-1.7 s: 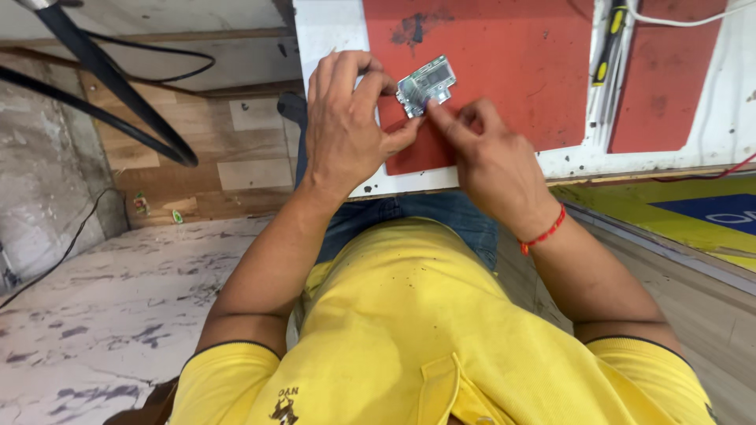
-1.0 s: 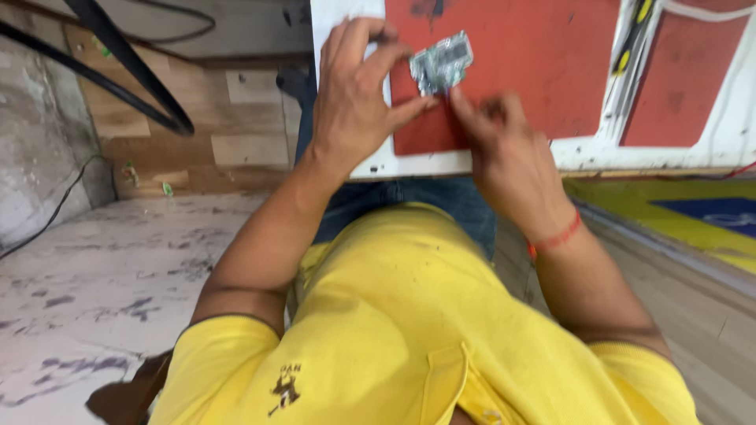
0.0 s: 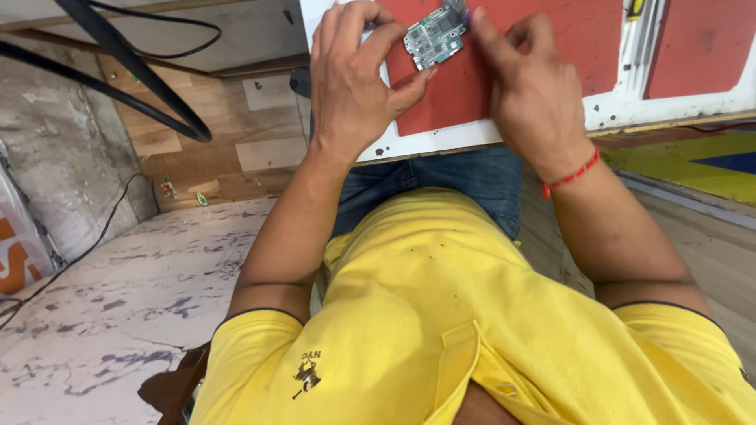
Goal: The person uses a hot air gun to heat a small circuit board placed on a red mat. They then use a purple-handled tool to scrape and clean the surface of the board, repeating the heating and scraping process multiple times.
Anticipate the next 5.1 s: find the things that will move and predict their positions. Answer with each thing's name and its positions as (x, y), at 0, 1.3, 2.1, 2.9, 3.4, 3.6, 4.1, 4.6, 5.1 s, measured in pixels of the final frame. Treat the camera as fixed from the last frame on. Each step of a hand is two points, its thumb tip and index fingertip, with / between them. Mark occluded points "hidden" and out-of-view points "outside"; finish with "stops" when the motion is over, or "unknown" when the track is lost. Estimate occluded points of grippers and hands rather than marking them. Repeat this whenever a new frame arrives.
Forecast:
purple-handled brush: (467, 17) (429, 46) (457, 4) (436, 51) (452, 40) (461, 24) (463, 43) (462, 37) (467, 22)
left hand: (422, 78)/(402, 35) (424, 67)/(404, 18) (429, 66)/(405, 25) stops
right hand: (497, 76)/(461, 26) (480, 91)/(445, 49) (492, 64)/(461, 17) (494, 84)/(454, 39) (500, 84)/(459, 36) (502, 75)/(464, 26) (499, 84)/(467, 33) (503, 83)/(471, 35) (505, 82)/(467, 35)

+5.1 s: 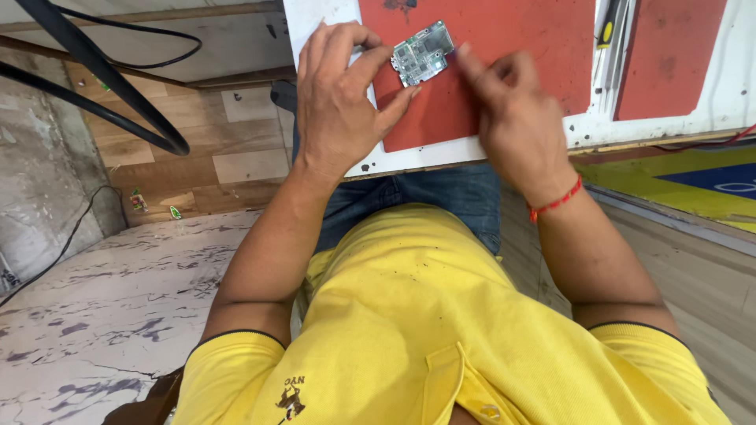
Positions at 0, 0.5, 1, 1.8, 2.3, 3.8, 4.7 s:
purple-handled brush: (450, 51) (441, 36) (441, 40) (429, 81) (464, 79) (415, 76) (415, 54)
small green circuit board: (422, 54) (419, 56) (420, 56) (424, 54) (424, 56) (420, 55) (421, 36)
left hand: (412, 92)/(390, 55) (411, 94)/(386, 44) (414, 94)/(388, 46) (412, 91)/(391, 50) (408, 92)/(392, 51) (408, 93)/(387, 51) (410, 70)/(389, 21)
right hand: (485, 107)/(449, 63) (475, 99)/(440, 58) (479, 102)/(444, 53) (487, 121)/(449, 77) (489, 118)/(470, 70) (470, 107)/(429, 64) (469, 92)/(434, 43)

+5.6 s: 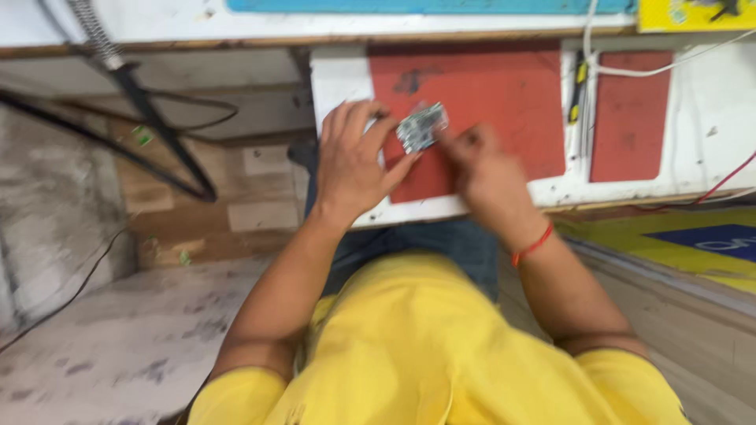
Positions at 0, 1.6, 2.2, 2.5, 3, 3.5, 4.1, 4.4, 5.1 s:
purple-handled brush: (435, 128) hidden (420, 141) (428, 131) (447, 112) (458, 105) (427, 127) (413, 138) (416, 132)
right hand: (461, 161)/(437, 124) (478, 169)/(446, 137) (466, 171)/(434, 139) (465, 165)/(433, 134) (473, 164)/(440, 131) (485, 165)/(453, 128) (470, 157)/(439, 124) (466, 167)/(429, 133) (470, 158)/(437, 124)

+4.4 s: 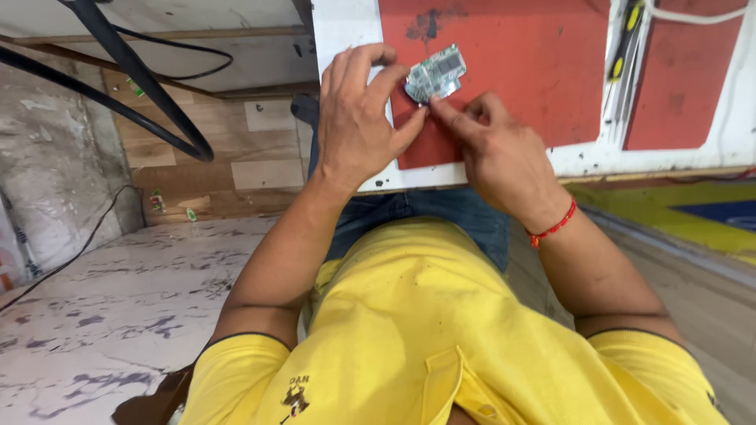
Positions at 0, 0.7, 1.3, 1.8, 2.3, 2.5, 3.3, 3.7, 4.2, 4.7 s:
purple-handled brush: (425, 97) (430, 90) (459, 53) (455, 64) (453, 68) (464, 60) (437, 95) (470, 54) (460, 49) (455, 48)
right hand: (481, 131)/(443, 92) (487, 121)/(453, 81) (486, 113)/(458, 72) (486, 119)/(456, 77) (490, 121)/(457, 80) (498, 120)/(464, 77) (481, 123)/(457, 83) (489, 122)/(460, 77) (481, 114)/(456, 70) (483, 110)/(457, 67)

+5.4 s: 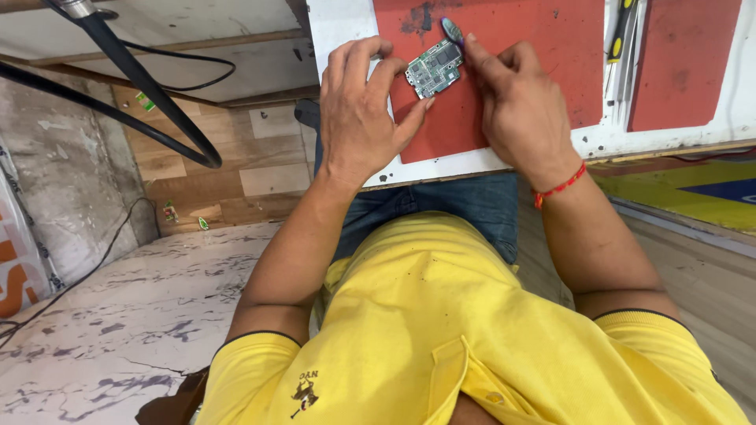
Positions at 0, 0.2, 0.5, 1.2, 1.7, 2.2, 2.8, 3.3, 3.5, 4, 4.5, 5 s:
purple-handled brush: (458, 39) (455, 40) (455, 47) (441, 88) (434, 79) (427, 69) (433, 70) (438, 71) (421, 89) (422, 88) (416, 96) (422, 96)
small green circuit board: (433, 68) (433, 70) (432, 70) (433, 70) (420, 75) (408, 71) (421, 72) (423, 72) stops
left hand: (423, 104)/(401, 69) (422, 104)/(401, 69) (422, 104)/(400, 69) (423, 107)/(401, 62) (412, 112)/(388, 76) (395, 107)/(377, 78) (408, 107)/(389, 69) (411, 108)/(394, 71) stops
right hand: (482, 100)/(454, 59) (475, 101)/(449, 62) (483, 105)/(453, 68) (484, 131)/(448, 94) (481, 125)/(456, 69) (455, 115)/(432, 66) (464, 125)/(433, 80) (471, 126)/(442, 83) stops

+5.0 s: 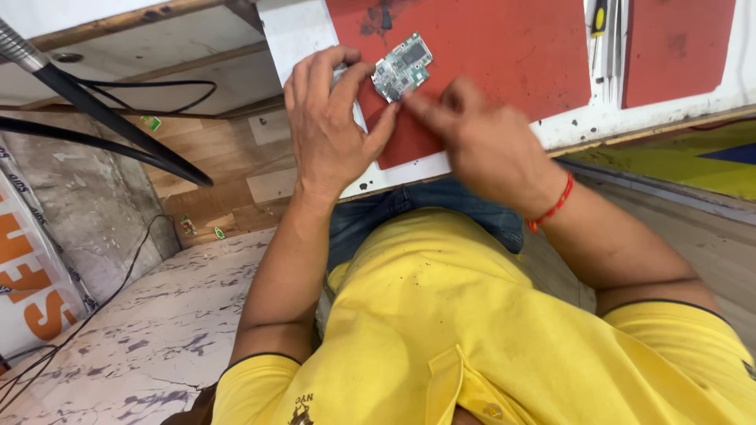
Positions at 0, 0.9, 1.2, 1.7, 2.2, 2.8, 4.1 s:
purple-handled brush: (399, 92) (391, 91) (390, 90) (422, 52) (404, 81) (397, 82) (400, 87)
right hand: (457, 115)/(415, 78) (440, 134)/(402, 94) (436, 133)/(399, 95) (471, 97)/(433, 57) (458, 111)/(419, 73) (443, 117)/(411, 84) (462, 111)/(420, 77)

